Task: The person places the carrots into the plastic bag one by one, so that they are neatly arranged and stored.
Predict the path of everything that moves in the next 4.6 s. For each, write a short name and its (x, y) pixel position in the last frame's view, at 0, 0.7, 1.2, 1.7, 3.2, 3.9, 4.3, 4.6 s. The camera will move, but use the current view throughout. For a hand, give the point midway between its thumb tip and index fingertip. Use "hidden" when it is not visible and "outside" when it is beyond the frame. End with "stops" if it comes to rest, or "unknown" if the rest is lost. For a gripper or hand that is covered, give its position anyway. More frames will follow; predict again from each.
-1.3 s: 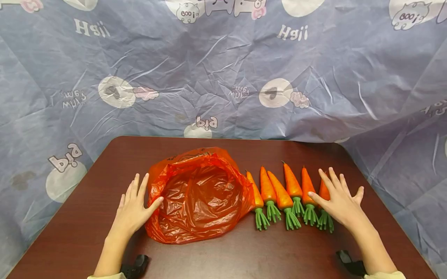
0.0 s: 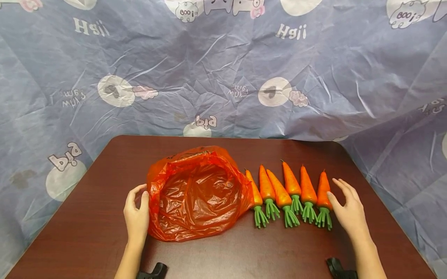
orange toy carrot with green top: (324, 197) (324, 197) (325, 197) (323, 196) (327, 198) (319, 196) (312, 196) (304, 198)
left hand: (150, 189) (159, 191) (169, 194) (169, 195) (162, 192) stops
right hand: (337, 185) (329, 193) (327, 195) (325, 198) (329, 198) (321, 198) (314, 201) (306, 203)

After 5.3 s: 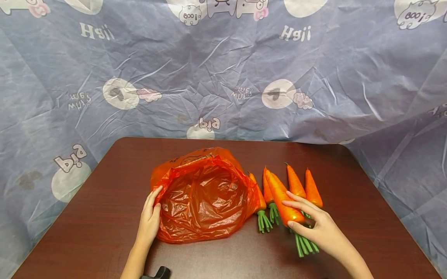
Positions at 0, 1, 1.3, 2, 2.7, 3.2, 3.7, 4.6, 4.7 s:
orange toy carrot with green top: (288, 208) (248, 217) (232, 219) (198, 214) (178, 204) (171, 202) (167, 202) stops
right hand: (291, 213) (250, 224) (232, 228) (199, 221) (175, 207) (169, 203) (165, 203) (168, 208) (169, 208)

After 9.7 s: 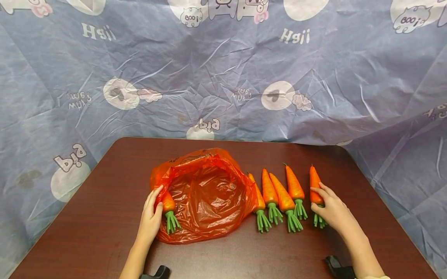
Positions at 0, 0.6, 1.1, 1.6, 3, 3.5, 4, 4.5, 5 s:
orange toy carrot with green top: (317, 194) (311, 188) (296, 191) (274, 197) (219, 208) (200, 201) (183, 196) (179, 195) (178, 197)
right hand: (318, 196) (311, 190) (297, 196) (276, 204) (221, 216) (202, 207) (185, 203) (180, 200) (178, 202)

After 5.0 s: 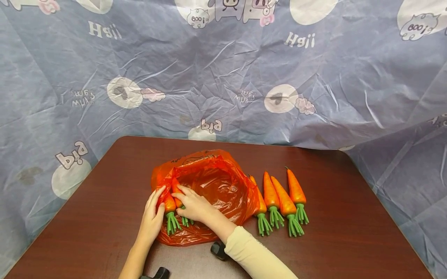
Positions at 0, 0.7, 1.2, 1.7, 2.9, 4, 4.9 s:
right hand: (179, 203) (183, 197) (191, 196) (205, 194) (268, 191) (299, 194) (302, 195)

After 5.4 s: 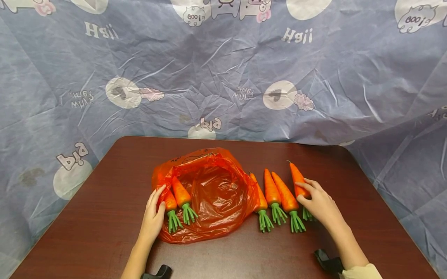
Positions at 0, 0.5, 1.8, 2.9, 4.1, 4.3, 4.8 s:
orange toy carrot with green top: (301, 188) (295, 188) (264, 203) (217, 199) (191, 187) stops
right hand: (304, 189) (298, 188) (269, 208) (219, 203) (193, 191) stops

